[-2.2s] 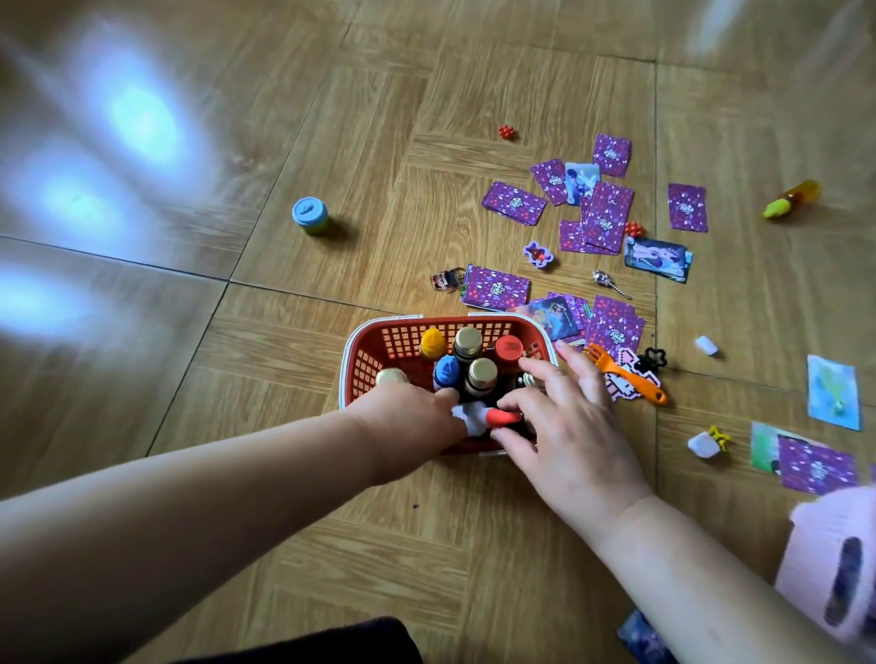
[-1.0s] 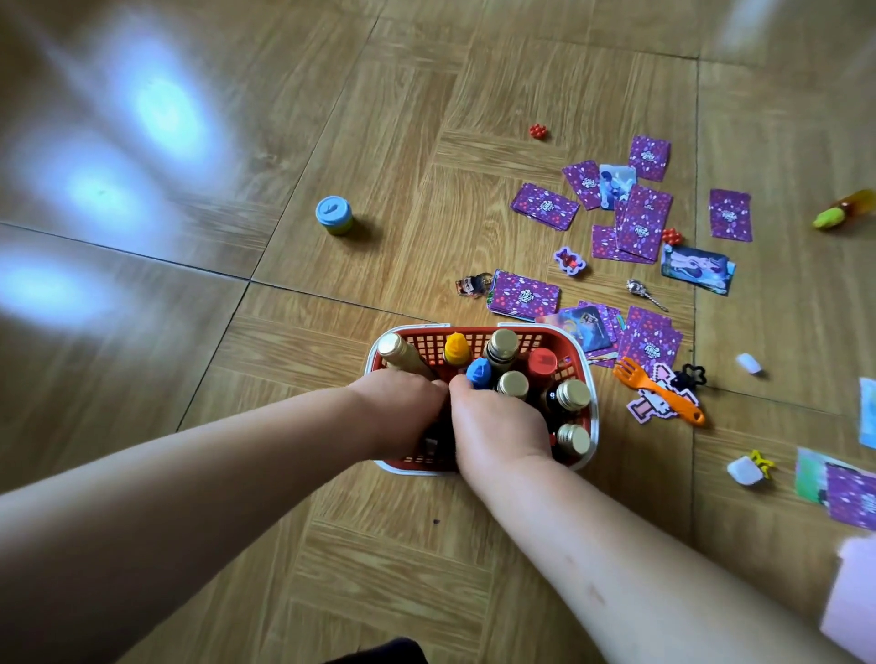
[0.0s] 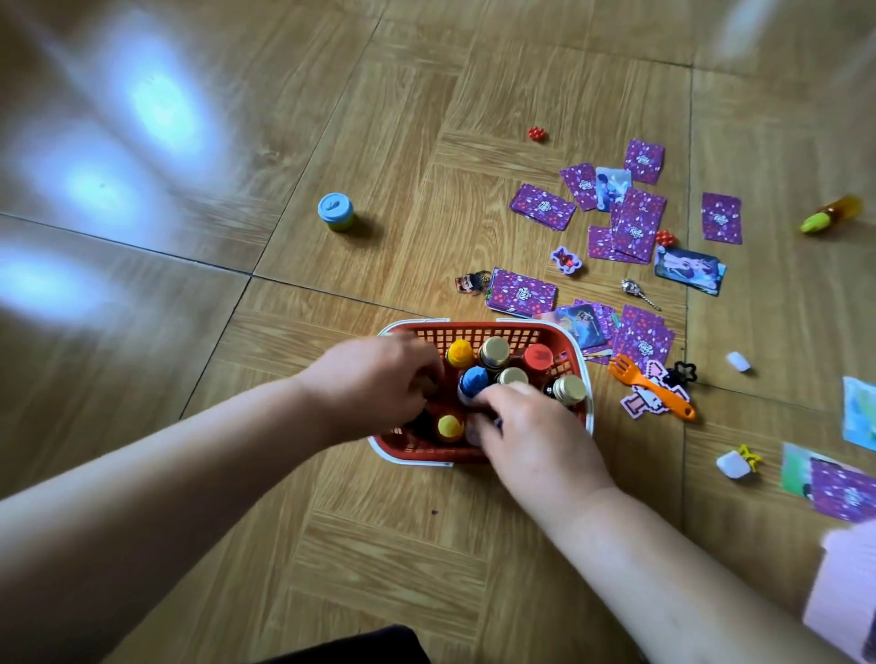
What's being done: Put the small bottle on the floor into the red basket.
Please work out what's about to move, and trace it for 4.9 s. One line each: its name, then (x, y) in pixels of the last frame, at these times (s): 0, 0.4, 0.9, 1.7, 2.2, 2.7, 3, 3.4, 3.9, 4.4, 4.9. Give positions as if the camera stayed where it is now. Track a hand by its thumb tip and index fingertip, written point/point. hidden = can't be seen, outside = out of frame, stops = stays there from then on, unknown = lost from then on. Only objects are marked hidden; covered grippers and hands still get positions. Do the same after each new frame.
pink basket: (845, 591) (845, 591) (845, 591) (845, 591) outside (814, 330) (781, 300) (777, 331) (807, 290) (800, 293) (794, 245)
beige bottle with gold cap: (414, 357) (429, 367) (430, 362) (431, 354) stops
light blue card with dark figure: hidden hidden hidden hidden hidden outside (799, 466) stops
purple-backed card: (843, 490) (843, 490) (843, 490) (843, 490) (843, 490) (843, 490) (759, 499) stops
purple-backed card: hidden hidden hidden outside outside outside (827, 461) (799, 450) (770, 437) stops
left hand: (416, 394)/(440, 368) (426, 358)/(427, 343) (421, 364)/(427, 338) outside/(835, 568) (808, 457)/(817, 483) (773, 399)/(797, 414) (759, 371)/(797, 391) (792, 422)/(792, 428) (781, 336)/(782, 361) (742, 137)/(673, 210) (839, 230)/(838, 227)
right hand: (471, 407)/(469, 400) (531, 404)/(530, 399) (577, 423)/(579, 417) outside outside outside (869, 535)/(872, 477) outside outside (863, 188)/(862, 207) outside

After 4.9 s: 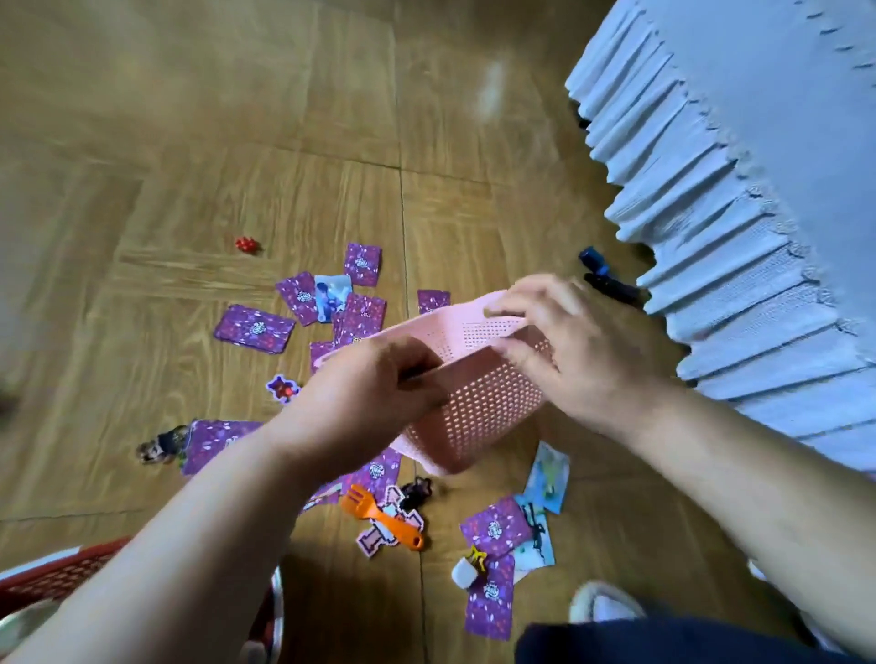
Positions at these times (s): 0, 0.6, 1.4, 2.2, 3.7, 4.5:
pink basket: (445, 376) (428, 245) (436, 242) (434, 256) stops
amber bottle with yellow-green cap: (510, 304) (504, 309) (589, 301) (551, 347) (168, 576) (147, 630)
black bottle: (613, 289) (613, 289) (580, 300) (538, 343) outside outside
dark bottle with light blue cap: (594, 261) (594, 261) (594, 261) hidden (157, 590) (121, 637)
left hand: (442, 390)/(440, 389) (495, 265)/(484, 269) (506, 323)/(504, 304) (520, 345)/(522, 326) outside outside
right hand: (498, 334)/(494, 307) (526, 309)/(505, 289) (602, 304)/(606, 288) (543, 350)/(556, 339) (111, 594)/(65, 580) (45, 620)/(78, 602)

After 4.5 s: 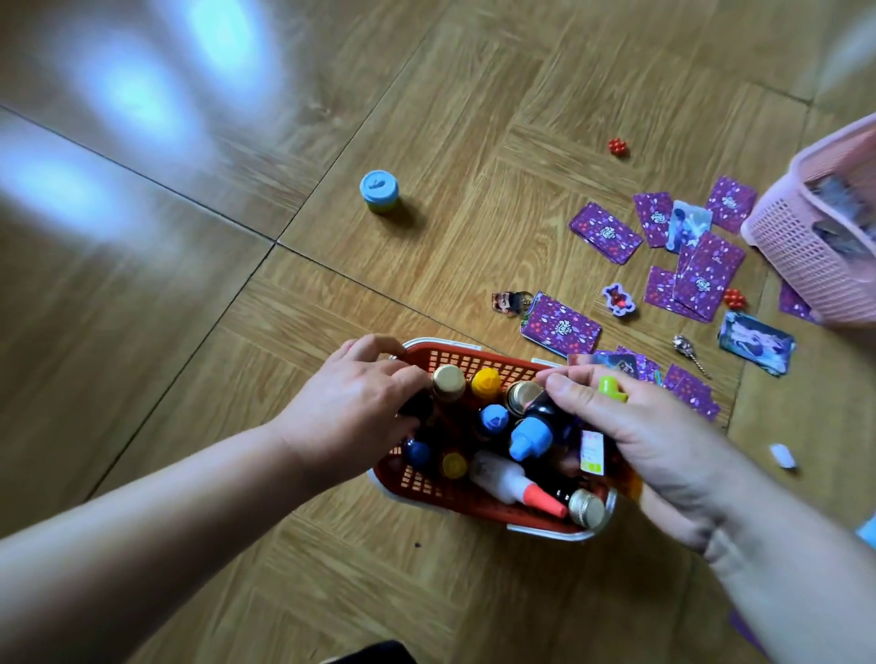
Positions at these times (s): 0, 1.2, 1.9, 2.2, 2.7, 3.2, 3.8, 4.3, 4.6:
red basket: (490, 441) (490, 441) (490, 441) (490, 441) (490, 441) (490, 441) (490, 441) (502, 442) (525, 434)
amber bottle with yellow-green cap: (606, 435) (576, 436) (475, 447) (490, 443) (485, 458) (475, 449) (464, 440) stops
dark bottle with light blue cap: (539, 429) (456, 419) stops
left hand: (413, 434)/(423, 396) (449, 415)/(447, 393) (443, 443)/(444, 442) (421, 409)/(430, 407) (417, 404)/(422, 405) (429, 406)/(435, 407) (433, 401)/(448, 375) (427, 371)/(416, 335) (425, 355)/(422, 355)
right hand: (555, 383)/(532, 385) (548, 444)/(555, 399) (489, 472)/(484, 449) (491, 470)/(496, 434) (489, 490)/(485, 456) (498, 494)/(478, 467) (606, 437)/(640, 394) (597, 438)/(593, 453) (618, 428)/(625, 445)

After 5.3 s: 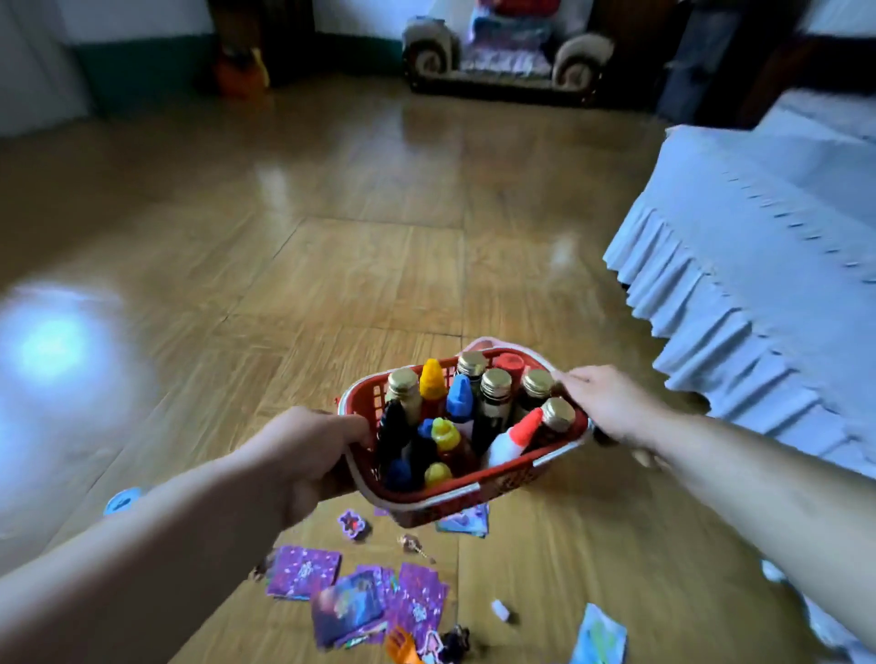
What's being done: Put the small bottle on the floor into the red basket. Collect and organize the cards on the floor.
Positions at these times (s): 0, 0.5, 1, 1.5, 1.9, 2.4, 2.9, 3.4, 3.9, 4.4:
red basket: (463, 431) (869, 259) outside outside outside hidden hidden hidden hidden hidden
small stack of blue pony cards: (464, 520) (464, 520) (464, 520) (464, 520) (464, 520) (464, 520) (454, 514) (462, 497) (440, 502) (423, 516)
bunch of pony picture cards: (484, 403) (484, 403) (484, 403) (484, 403) (484, 403) (484, 403) (484, 403) (484, 403) (469, 409) (485, 430)
left hand: (367, 444)/(372, 448) (696, 285)/(704, 281) outside outside outside (494, 424)/(502, 427) (375, 566)/(379, 561) (444, 490)/(446, 493) (420, 490)/(425, 487) (405, 503)/(410, 498)
right hand: (551, 372)/(555, 408) outside outside outside outside (547, 504)/(542, 495) (456, 532)/(472, 485) (453, 517)/(462, 489) (462, 412)/(498, 387) (491, 454)/(491, 411)

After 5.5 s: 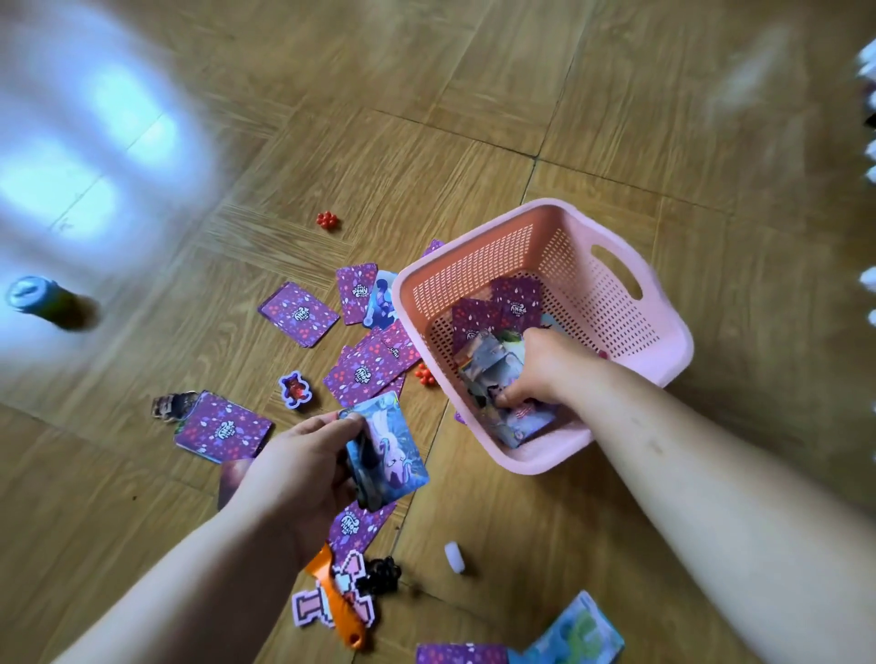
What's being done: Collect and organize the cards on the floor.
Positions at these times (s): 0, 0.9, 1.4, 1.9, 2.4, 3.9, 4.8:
small stack of blue pony cards: (383, 449) (403, 462) (391, 465) (421, 468) (454, 507) (462, 484) (400, 433)
bunch of pony picture cards: (504, 383) (579, 356) (597, 378) (506, 417) (450, 399) (463, 465) (478, 409)
left hand: (365, 419)/(366, 417) (407, 405)/(409, 385) (413, 401)/(406, 378) (432, 407)/(443, 397) (487, 390)/(440, 367) (430, 363)/(441, 401) (398, 354)/(414, 367)
right hand: (495, 405)/(525, 358) (582, 355)/(568, 323) (592, 378)/(579, 354) (505, 407)/(500, 404) (421, 459)/(476, 424) (451, 475)/(465, 430) (466, 416)/(485, 397)

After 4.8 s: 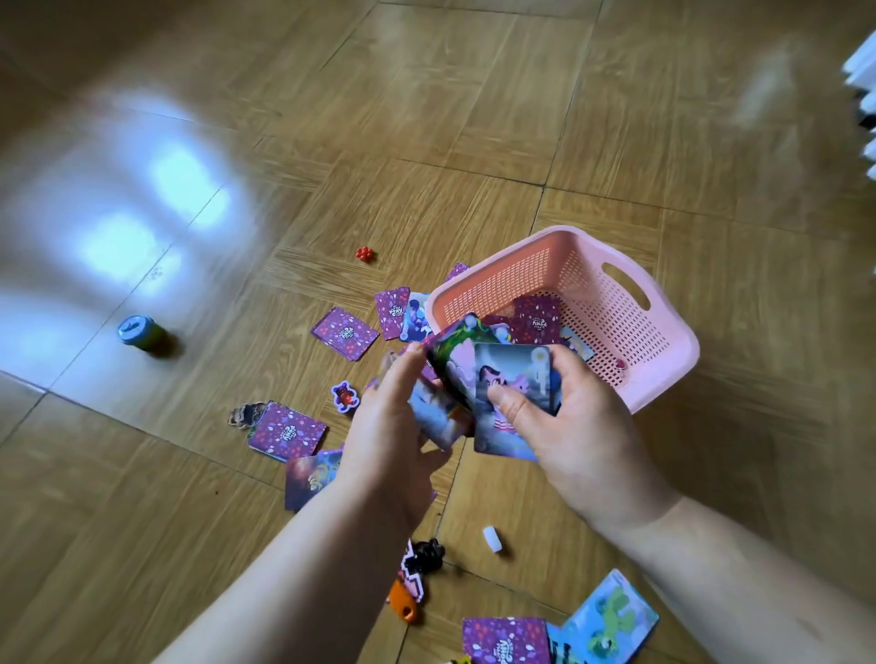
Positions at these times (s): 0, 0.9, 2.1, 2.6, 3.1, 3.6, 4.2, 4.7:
small stack of blue pony cards: (438, 408) (446, 421) (379, 451) (385, 448) (374, 459) (381, 456) (386, 454) (398, 455)
bunch of pony picture cards: (500, 386) (465, 425) (384, 456) (390, 453) (380, 462) (386, 460) (391, 458) (403, 458)
bunch of purple and picture cards: (537, 324) (537, 324) (522, 382) (517, 379) (504, 335) (544, 371) (556, 344) (557, 394)
left hand: (432, 345)/(446, 360) (430, 361)/(410, 362) (397, 413)/(387, 392) (403, 409)/(391, 391) (393, 425)/(383, 407) (398, 421)/(390, 405) (405, 422)/(397, 407) (419, 423)/(409, 409)
right hand: (490, 390)/(504, 375) (441, 482)/(439, 395) (498, 388)/(534, 366) (505, 398)/(524, 379) (492, 353)/(479, 344) (556, 380)/(525, 345) (544, 353)/(553, 314) (586, 412)/(547, 366)

